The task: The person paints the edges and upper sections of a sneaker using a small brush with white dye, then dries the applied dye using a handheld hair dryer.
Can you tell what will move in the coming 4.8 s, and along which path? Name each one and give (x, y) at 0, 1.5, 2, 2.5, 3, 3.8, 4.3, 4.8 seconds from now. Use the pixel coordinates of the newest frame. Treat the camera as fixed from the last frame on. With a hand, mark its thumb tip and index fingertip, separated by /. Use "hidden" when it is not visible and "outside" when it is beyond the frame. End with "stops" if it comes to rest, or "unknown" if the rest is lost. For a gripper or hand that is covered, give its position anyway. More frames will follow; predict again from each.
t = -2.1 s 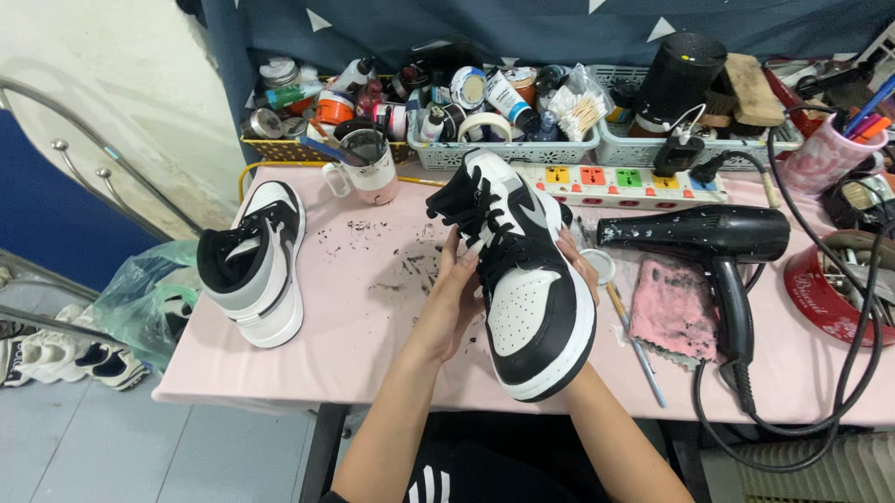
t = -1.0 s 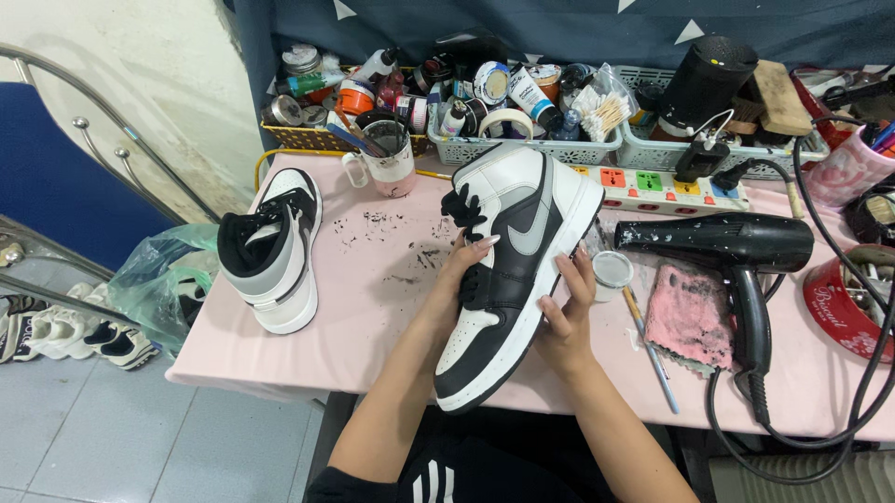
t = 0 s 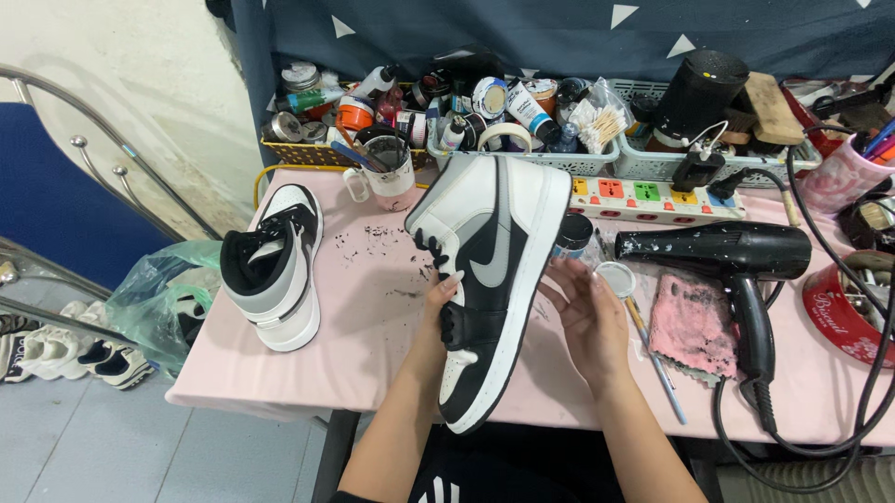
black, white and grey high-top sneaker: (487, 279) (447, 276) (428, 279) (427, 279) (422, 279) (460, 260) stops
tan and blue long paintbrush: (653, 354) (653, 354) (653, 354) (653, 354) (653, 354) (659, 365) (632, 311) (634, 305)
left hand: (456, 274)/(475, 248) (433, 280)/(403, 234) (410, 277)/(389, 245) (407, 276)/(394, 247) (401, 275)/(392, 247) (436, 246)/(438, 223) stops
right hand: (592, 281)/(573, 266) (604, 294)/(562, 267) (530, 298)/(543, 255) (561, 292)/(550, 243) (632, 273)/(612, 250) (617, 304)/(635, 303) (611, 294)/(624, 291) (617, 290)/(629, 284)

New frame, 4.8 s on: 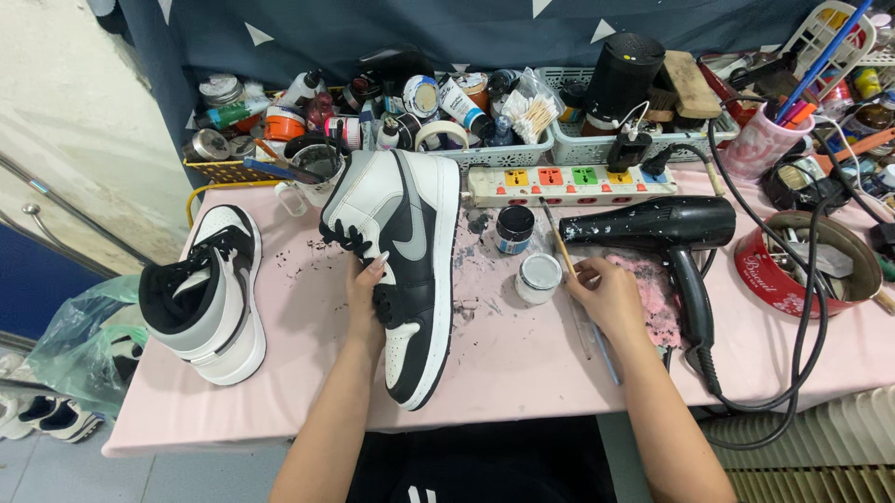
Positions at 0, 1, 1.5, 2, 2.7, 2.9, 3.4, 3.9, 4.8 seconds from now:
black, white and grey high-top sneaker: (406, 271) (407, 274) (408, 274) (406, 273) (410, 282) (404, 285) (390, 287) stops
small jar of white dye: (538, 278) (538, 278) (538, 278) (538, 278) (538, 278) (538, 278) (515, 279) (487, 302) (477, 313)
thin silver paintbrush: hidden hidden (578, 308) (591, 296) (652, 270) (625, 275) (554, 289) (570, 310) (632, 391)
tan and blue long paintbrush: (579, 293) (560, 308) stops
left hand: (379, 263)/(375, 233) (382, 265)/(373, 236) (382, 268)/(370, 235) (381, 268)/(369, 236) (414, 277)/(379, 239) (416, 279)/(376, 237) (413, 271)/(345, 224) (442, 307)/(417, 265) (450, 298)/(489, 278)
right hand: (565, 280)/(576, 272) (554, 285)/(574, 276) (558, 289)/(571, 285) (584, 271)/(578, 270) (629, 263)/(617, 252) (612, 261)/(596, 266) (510, 299)/(545, 265) (502, 330)/(556, 303) (592, 382)/(584, 369)

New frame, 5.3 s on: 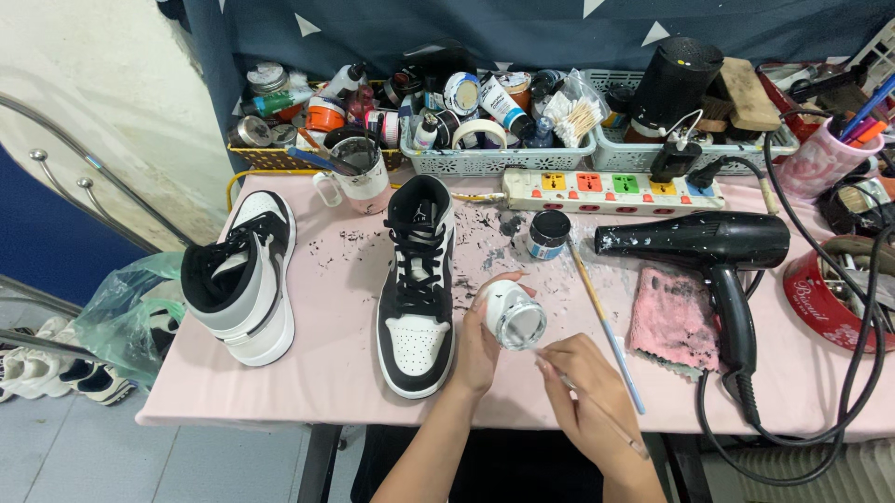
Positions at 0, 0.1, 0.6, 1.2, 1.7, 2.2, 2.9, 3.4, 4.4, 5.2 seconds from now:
small jar of white dye: (513, 314) (513, 313) (507, 311) (507, 312) (505, 310) (504, 309) (498, 299) (502, 298) (510, 305) (530, 297)
thin silver paintbrush: (583, 394) (588, 393) (591, 392) (600, 383) (583, 372) (630, 341) (649, 326) (639, 319) (669, 327) (675, 324)
left hand: (480, 298)/(516, 276) (477, 298)/(516, 276) (473, 297)/(513, 277) (472, 298)/(511, 277) (471, 294)/(511, 278) (467, 294)/(508, 277) (478, 296)/(483, 268) (489, 301)/(481, 269) (480, 300)/(502, 271) (538, 323)/(504, 269)
right hand: (542, 366)/(546, 359) (543, 366)/(546, 361) (552, 362)/(552, 356) (572, 354)/(571, 352) (562, 353)/(558, 347) (628, 329)/(616, 334) (652, 315)/(639, 318) (641, 309)/(631, 316) (679, 309)/(666, 331) (689, 307)/(675, 326)

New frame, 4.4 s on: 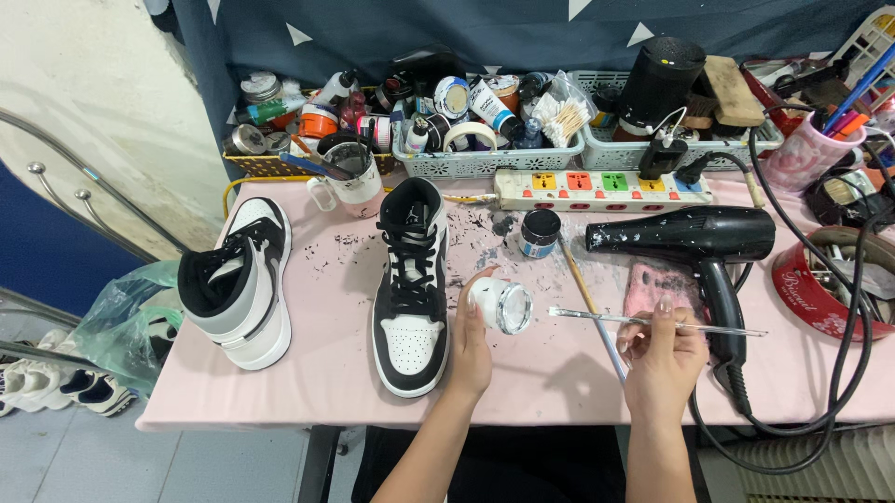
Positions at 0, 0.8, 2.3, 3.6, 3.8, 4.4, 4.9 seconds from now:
small jar of white dye: (501, 305) (521, 297) (565, 285) stops
thin silver paintbrush: (657, 323) (663, 320) (686, 249) (425, 66) (391, 61) (335, 117) (331, 104)
bunch of blue and dark-handled brushes: (316, 161) (316, 161) (316, 161) (286, 138) (290, 137) (282, 136) (286, 126)
left hand: (471, 300)/(492, 272) (529, 322)/(494, 269) (450, 260)/(430, 217) (330, 147)/(318, 150) (335, 150)/(326, 155) (337, 145)/(335, 145) (329, 138)/(327, 144)
right hand: (667, 305)/(654, 327) (677, 302)/(664, 321) (708, 250)/(699, 246) (403, 60)/(415, 76) (366, 67)/(383, 74) (334, 129)/(344, 123) (327, 117)/(340, 106)

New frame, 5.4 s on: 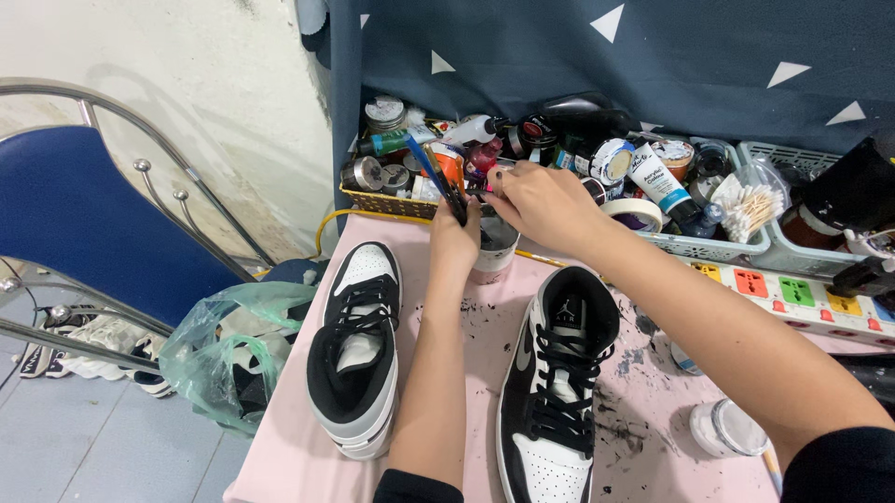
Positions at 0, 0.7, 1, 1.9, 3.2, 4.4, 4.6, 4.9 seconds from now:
thin silver paintbrush: (498, 182) (508, 183) (498, 188) (503, 186) (515, 174) (519, 172) (519, 171) (509, 181)
right hand: (490, 200)/(504, 191) (495, 195)/(512, 189) (495, 209)/(509, 198) (497, 205)/(512, 195) (504, 201)/(518, 183) (506, 203)/(520, 181) (510, 200)/(524, 180) (495, 201)/(505, 186)

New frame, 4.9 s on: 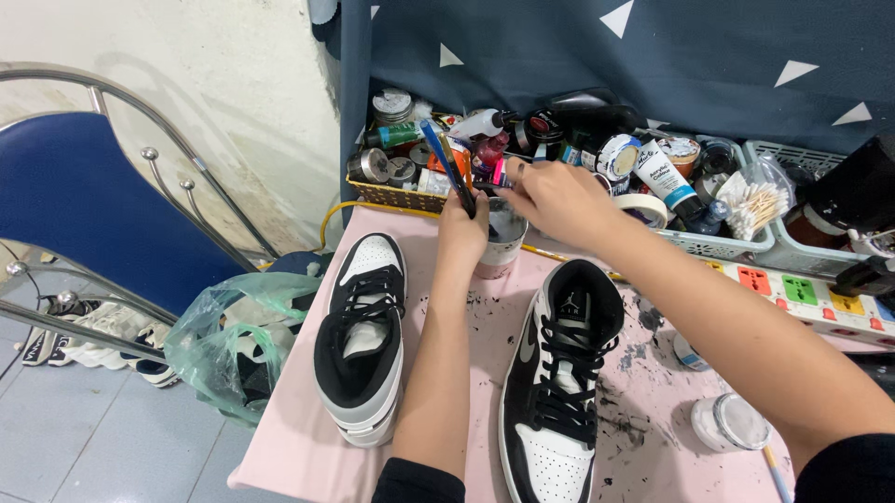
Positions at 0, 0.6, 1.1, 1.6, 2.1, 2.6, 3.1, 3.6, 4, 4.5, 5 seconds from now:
thin silver paintbrush: (517, 173) (528, 160) (521, 180) (526, 157) (525, 162) (521, 172) (529, 159) (543, 166) (655, 202) outside outside
bunch of blue and dark-handled brushes: (450, 168) (451, 168) (450, 168) (450, 168) (450, 170) (450, 169) (452, 169) (451, 169) (455, 175) (512, 229) (512, 229)
left hand: (483, 193)/(476, 198) (483, 193)/(477, 199) (483, 192)/(475, 196) (482, 193)/(477, 198) (482, 192)/(475, 198) (483, 192)/(475, 196) (484, 192)/(477, 198) (484, 193)/(471, 189) (496, 197)/(465, 181) (519, 259)/(471, 249) outside
right hand: (504, 193)/(514, 178) (510, 179)/(527, 166) (501, 206)/(522, 196) (513, 183)/(532, 170) (509, 197)/(530, 185) (507, 206)/(515, 191) (513, 192)/(534, 177) (527, 190)/(548, 183) (640, 164)/(650, 171) outside outside

